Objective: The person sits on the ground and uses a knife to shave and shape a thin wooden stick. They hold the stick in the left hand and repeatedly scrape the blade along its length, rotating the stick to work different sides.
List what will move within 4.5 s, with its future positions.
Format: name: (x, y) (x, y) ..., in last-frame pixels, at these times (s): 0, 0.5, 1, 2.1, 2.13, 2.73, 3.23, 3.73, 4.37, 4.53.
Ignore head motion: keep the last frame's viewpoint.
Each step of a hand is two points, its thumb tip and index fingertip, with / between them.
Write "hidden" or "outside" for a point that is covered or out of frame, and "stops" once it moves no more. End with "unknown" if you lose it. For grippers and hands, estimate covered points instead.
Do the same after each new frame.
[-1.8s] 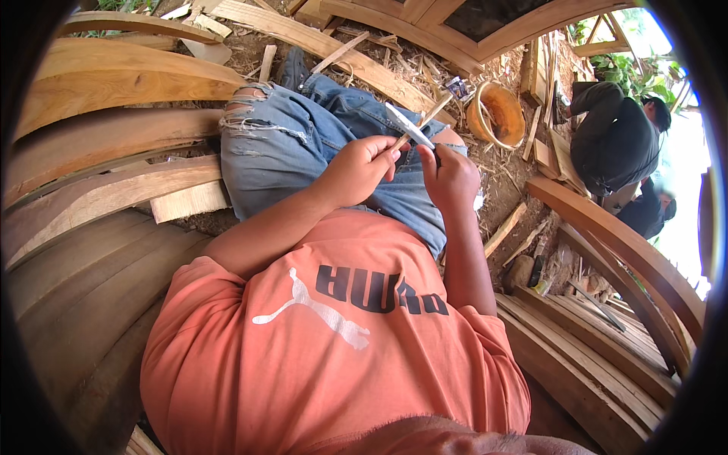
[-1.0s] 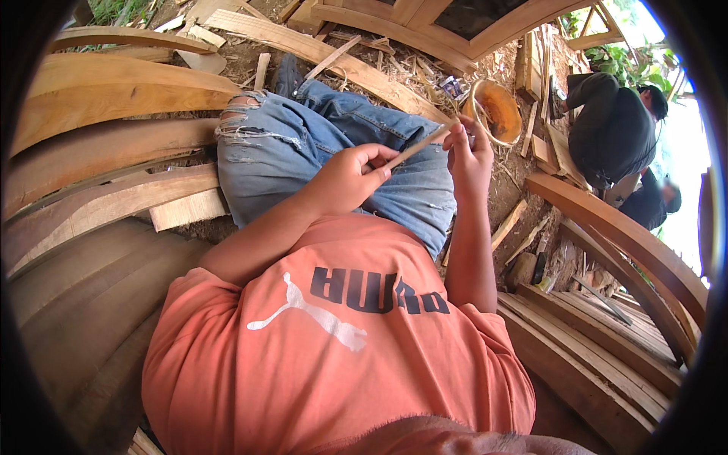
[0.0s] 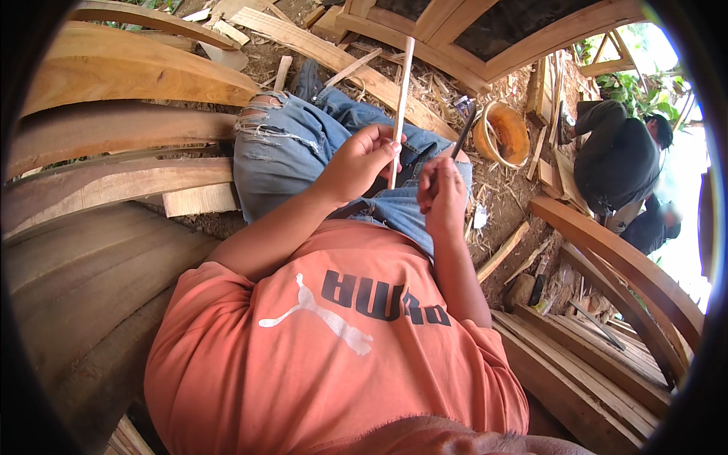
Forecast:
thin wooden stick: (400, 114) (425, 137) (432, 147) (438, 147) (440, 148) (455, 156) (457, 154) (456, 155) (455, 150) (453, 149)
small knife: (460, 142) (419, 158) (427, 158) (463, 139) (476, 139) (478, 147) (450, 156) (480, 142) (484, 137) (471, 137)
left hand: (396, 144)/(404, 141) (387, 168)/(397, 171) (394, 176)/(401, 177) (398, 176)/(400, 174) (399, 177)/(400, 175) (403, 179)/(407, 174) (404, 183)/(407, 177) (403, 178)/(408, 179) stops
right hand: (447, 158)/(428, 168) (418, 175)/(434, 190) (429, 173)/(444, 188) (463, 160)/(462, 171) (470, 160)/(463, 171) (479, 166)/(463, 172) (470, 166)/(460, 174) (466, 164)/(461, 170) (465, 162)/(462, 167) (459, 163)/(457, 170)

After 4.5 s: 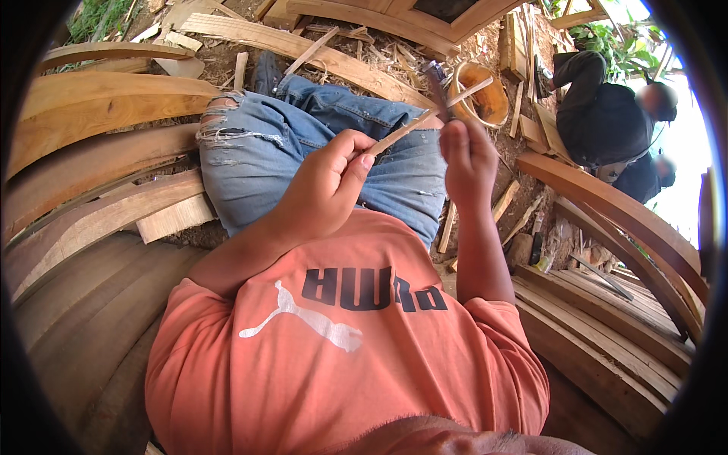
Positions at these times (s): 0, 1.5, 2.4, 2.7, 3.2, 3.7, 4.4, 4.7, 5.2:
small knife: (441, 102) (408, 125) (454, 98) (404, 127) (458, 98) (466, 102) (451, 99) (464, 94) (460, 93)
left hand: (370, 155)/(374, 157) (369, 155)/(374, 154) (366, 153)/(375, 141) (368, 154)/(376, 140) (365, 150)/(374, 135) (368, 154)/(377, 144) (363, 154)/(373, 143) stops
right hand: (432, 131)/(431, 139) (440, 128)/(431, 141) (449, 122)/(441, 131) (440, 127)/(435, 133) (455, 121)/(447, 131) (462, 125)/(451, 137) (461, 119)/(453, 130) (469, 115)/(457, 131) (455, 117)/(446, 132)

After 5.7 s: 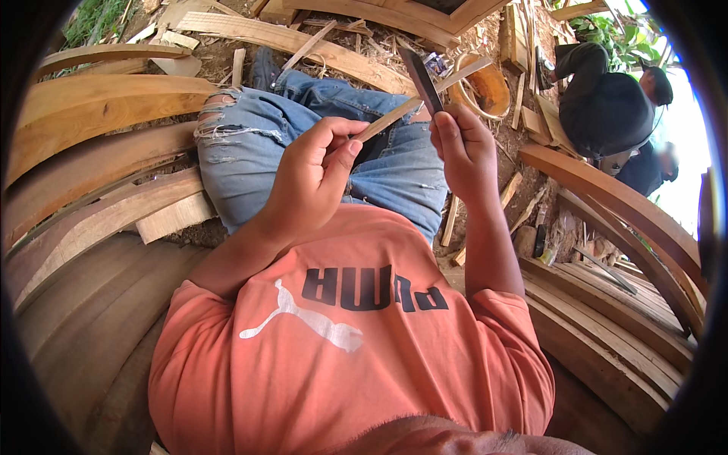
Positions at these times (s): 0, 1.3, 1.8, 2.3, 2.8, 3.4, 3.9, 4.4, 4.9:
small knife: (427, 91) (424, 92) (401, 105) (437, 79) (425, 84) (426, 84) (398, 102) (405, 92) (416, 82)
right hand: (445, 111)/(439, 121) (443, 110)/(434, 126) (434, 111)/(429, 123) (437, 106)/(431, 116) (425, 114)/(421, 124) (422, 115)/(417, 127) (408, 124)/(406, 132) (422, 112)/(418, 126) (421, 109)/(417, 123)

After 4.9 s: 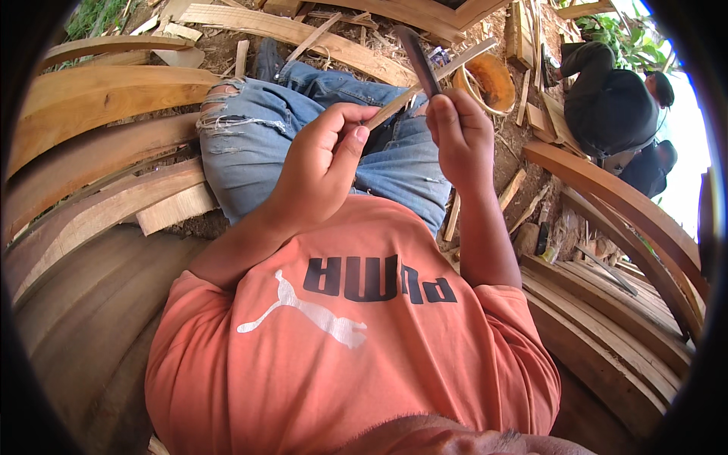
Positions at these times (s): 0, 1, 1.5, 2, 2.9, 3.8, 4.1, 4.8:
thin wooden stick: (419, 88) (425, 95) (416, 117) (395, 114) (387, 90) (392, 96) (392, 97) (407, 101)
small knife: (425, 75) (463, 93) (468, 97) (420, 118) (380, 121) (380, 114) (382, 111) (427, 106)
left hand: (363, 129)/(375, 119) (376, 150)/(385, 138) (370, 154)/(392, 156) (341, 106)/(365, 121) (359, 131)/(367, 133) (361, 128)/(362, 130) (362, 131)/(360, 131) (376, 126)/(374, 128)
right hand: (430, 103)/(425, 117) (426, 100)/(417, 100) (437, 105)/(419, 104) (404, 120)/(400, 107) (398, 131)/(403, 128) (389, 132)/(405, 134) (389, 128)/(411, 133) (426, 118)/(454, 130)

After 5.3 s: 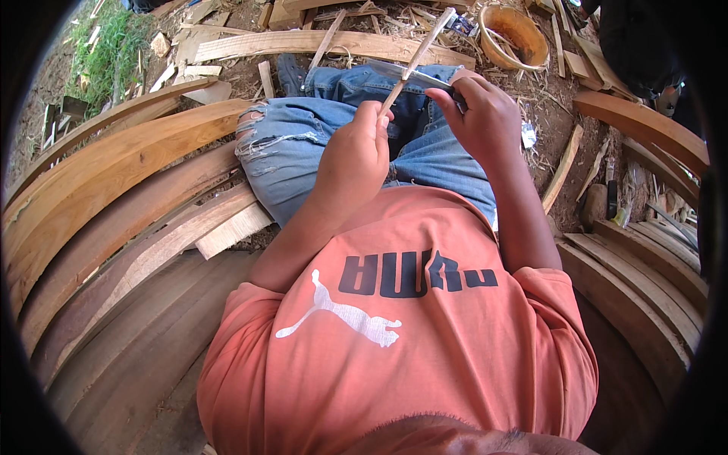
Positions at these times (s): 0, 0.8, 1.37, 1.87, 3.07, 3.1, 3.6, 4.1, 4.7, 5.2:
thin wooden stick: (405, 76) (406, 81) (419, 98) (388, 100) (405, 83) (412, 81) (447, 94) (420, 87) (413, 90) (410, 84)
small knife: (427, 80) (478, 54) (509, 68) (590, 71) (613, 73) (607, 71) (478, 73) (411, 120) (401, 122) (400, 117)
left hand: (385, 118)/(385, 119) (374, 128)/(376, 130) (376, 136)/(377, 137) (352, 138)/(353, 144) (368, 129)/(381, 139) (373, 128)/(386, 139) (413, 136)/(422, 148) (399, 128)/(413, 137) (395, 127)/(404, 142) (394, 123)/(404, 138)
right hand: (428, 94)/(464, 102) (482, 71)/(508, 83) (512, 81)/(545, 88) (596, 86)/(601, 88) (618, 85)/(616, 100) (610, 84)/(606, 97) (441, 94)/(435, 96) (425, 131)/(451, 136) (410, 133)/(442, 140) (408, 132)/(442, 142)

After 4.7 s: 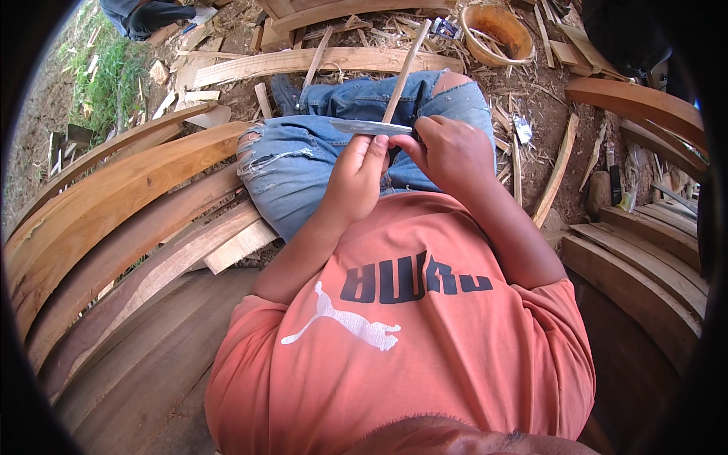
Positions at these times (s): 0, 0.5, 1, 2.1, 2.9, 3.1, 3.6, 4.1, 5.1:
small knife: (387, 130) (384, 126) (385, 126) (385, 129) (376, 129) (377, 129) (378, 130) (379, 131) (367, 129)
right hand: (396, 140)/(429, 143) (394, 139)/(428, 145) (394, 138)/(429, 146) (394, 141)/(428, 149) (391, 145)/(422, 155) (390, 144)/(422, 155) (391, 145)/(423, 155) (392, 144)/(424, 153) (390, 141)/(412, 162)

